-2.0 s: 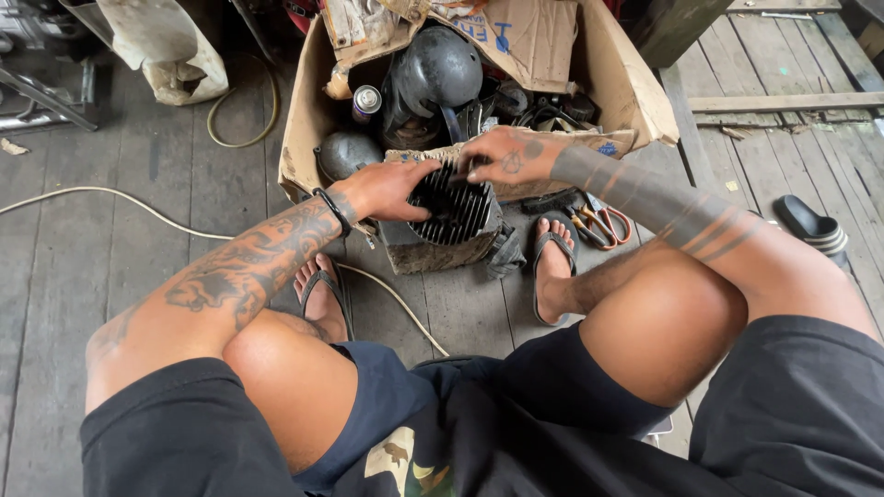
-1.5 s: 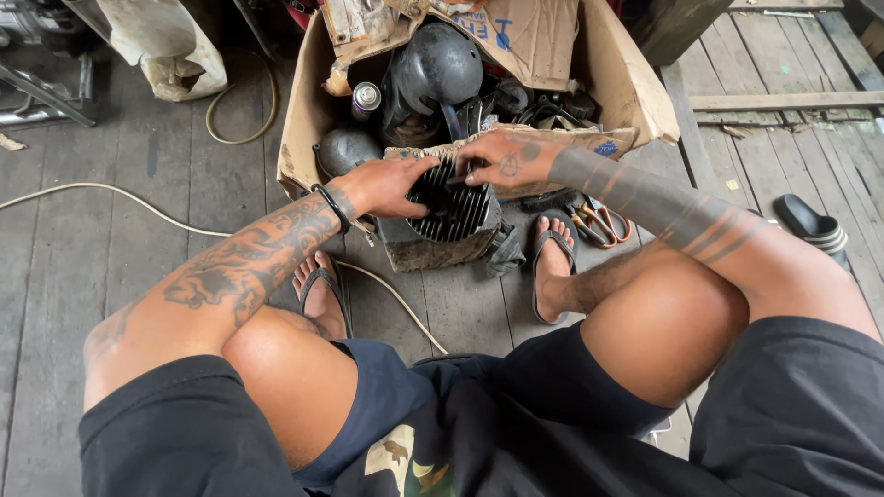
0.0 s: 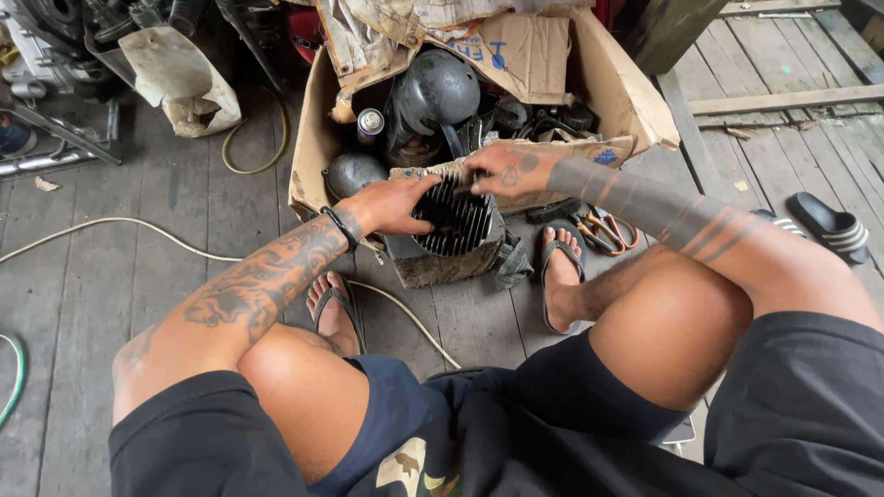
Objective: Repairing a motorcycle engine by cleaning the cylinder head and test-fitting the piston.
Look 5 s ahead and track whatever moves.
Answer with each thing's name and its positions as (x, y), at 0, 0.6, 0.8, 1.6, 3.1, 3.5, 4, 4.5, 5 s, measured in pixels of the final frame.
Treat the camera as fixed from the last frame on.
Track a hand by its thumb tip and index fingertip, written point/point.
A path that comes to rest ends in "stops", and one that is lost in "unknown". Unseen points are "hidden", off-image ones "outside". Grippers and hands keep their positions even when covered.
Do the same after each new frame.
right hand: (470, 182)/(469, 182) (473, 180)/(474, 179) (470, 185)/(470, 182) (472, 186)/(474, 177) (485, 189)/(482, 182) (482, 187)/(480, 179) (487, 182)/(485, 172) (478, 204)/(476, 196) (474, 185)/(479, 183)

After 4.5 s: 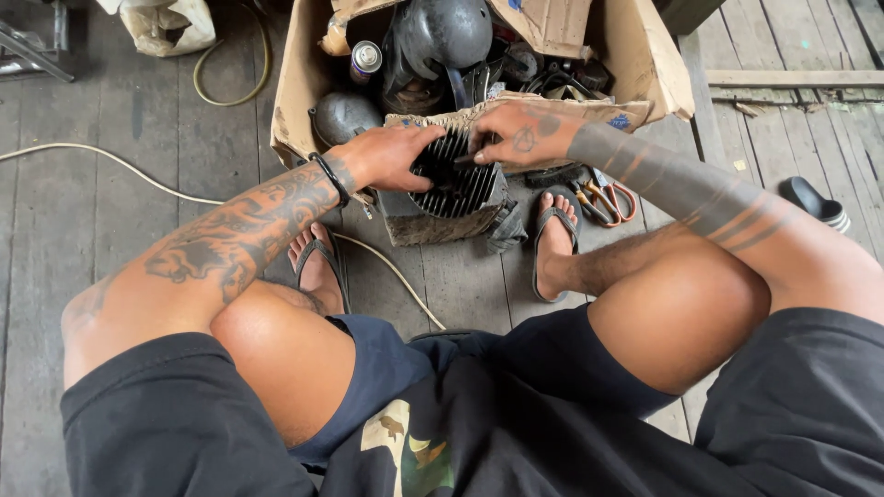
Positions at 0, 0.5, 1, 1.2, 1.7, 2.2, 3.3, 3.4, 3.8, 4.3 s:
small red-handled cleaning brush: (486, 142) (493, 124) (501, 120) (492, 132) (501, 118) (500, 127) (540, 118) (528, 125) stops
right hand: (482, 157)/(480, 148) (480, 136)/(485, 134) (490, 134)/(496, 131) (479, 143)/(485, 138) (490, 132)/(492, 126) (483, 142)/(480, 135) (490, 128)/(493, 129) (482, 146)/(480, 142) (481, 138)/(482, 131) (482, 149)/(479, 142)

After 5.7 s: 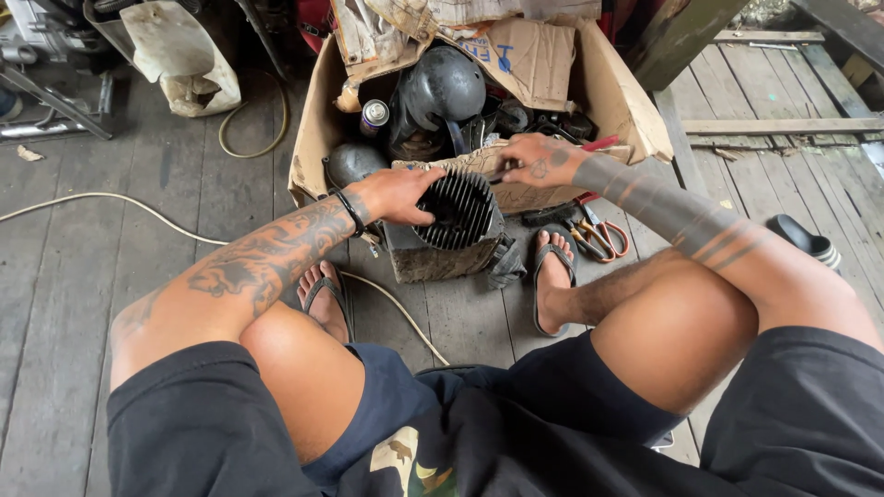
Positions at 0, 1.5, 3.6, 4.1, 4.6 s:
finned metal cylinder head: (453, 210) (452, 212) (468, 236) (447, 241) (440, 183)
small red-handled cleaning brush: (550, 156) (530, 175) hidden hidden hidden
left hand: (429, 217)/(441, 173) (428, 218)/(445, 167) (398, 258)/(446, 199) (430, 285)/(486, 230) (441, 210)/(442, 155)
right hand: (505, 181)/(500, 170) (492, 201)/(487, 192) unknown

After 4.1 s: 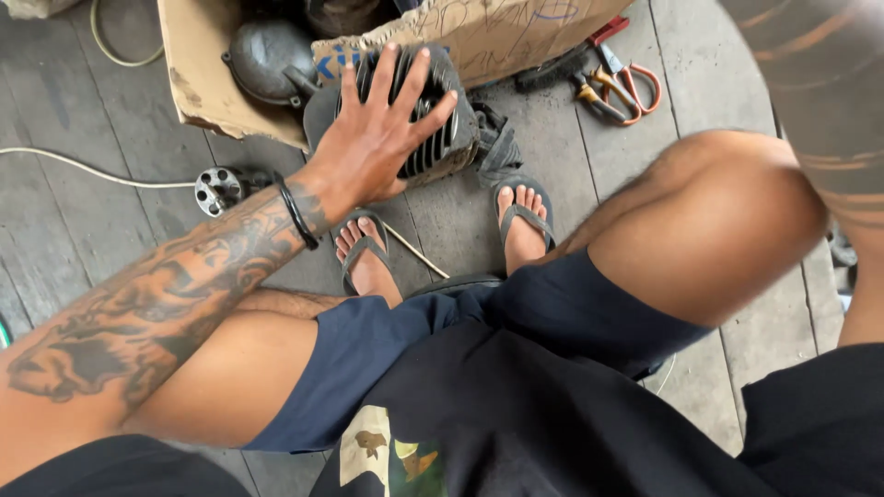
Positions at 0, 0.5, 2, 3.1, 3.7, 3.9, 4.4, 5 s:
finned metal cylinder head: (401, 110) (351, 29) (337, 99) (366, 110) (347, 100) stops
small red-handled cleaning brush: hidden hidden (437, 59) (456, 33) (460, 48) (445, 84) (457, 36) (443, 78)
left hand: (391, 177)/(453, 89) (359, 87)/outside (321, 93)/(294, 42) (358, 86)/(336, 38) (316, 60)/(308, 33) (301, 55)/(299, 36) (283, 42)/(293, 43) (304, 49)/(307, 45)

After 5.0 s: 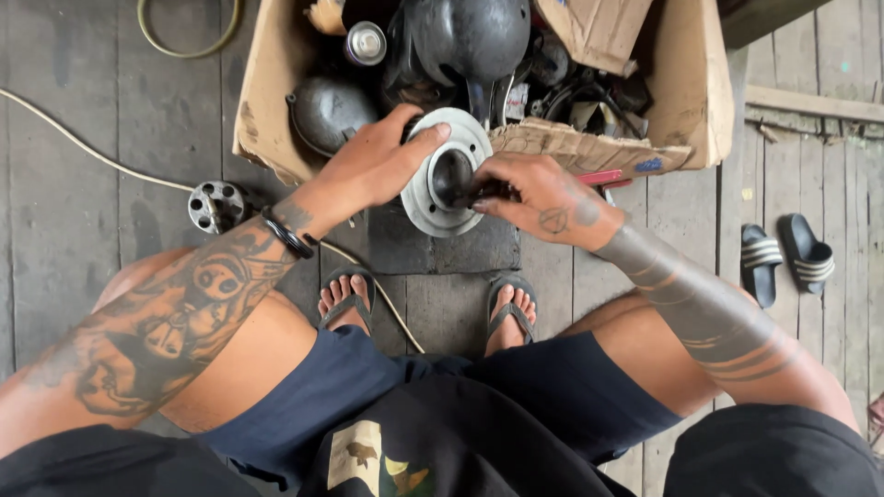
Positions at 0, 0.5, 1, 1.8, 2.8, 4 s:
small red-handled cleaning brush: (541, 186) (551, 149) (552, 152) (539, 163) (544, 152) (561, 135)
right hand: (482, 204)/(477, 188) (496, 158)/(491, 152) (490, 173)/(485, 160) (483, 184)/(471, 175) (489, 173)/(486, 162) (506, 184)/(495, 176)

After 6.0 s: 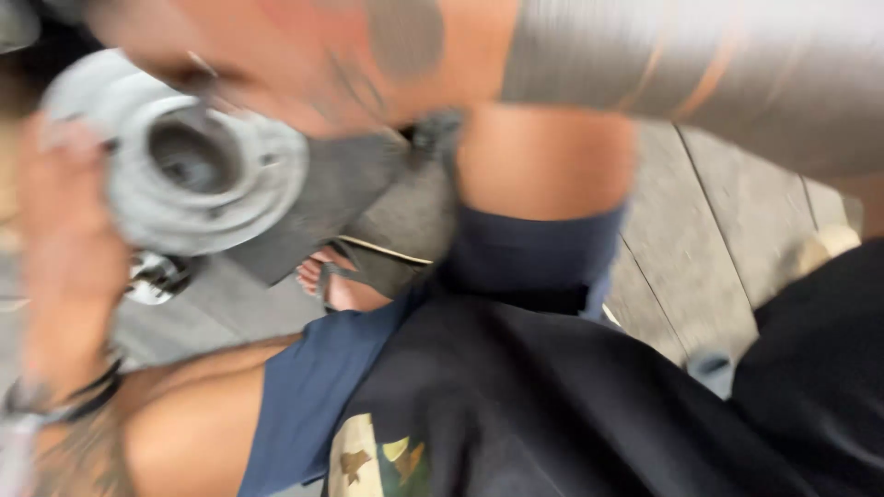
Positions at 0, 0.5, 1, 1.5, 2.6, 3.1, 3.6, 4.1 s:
finned metal cylinder head: (177, 152) (168, 167) (147, 196) (157, 191) (158, 186) (151, 186) stops
small red-handled cleaning brush: hidden (294, 62) (174, 13) (156, 20) (206, 18) (195, 41) (218, 81) (228, 90)
left hand: (83, 173)/(75, 127) (71, 153)/(93, 119) (21, 160)/(52, 114) (50, 154)/(69, 106) (36, 147)/(76, 108) (28, 145)/(65, 106) (23, 146)/(66, 107) (20, 147)/(63, 108)

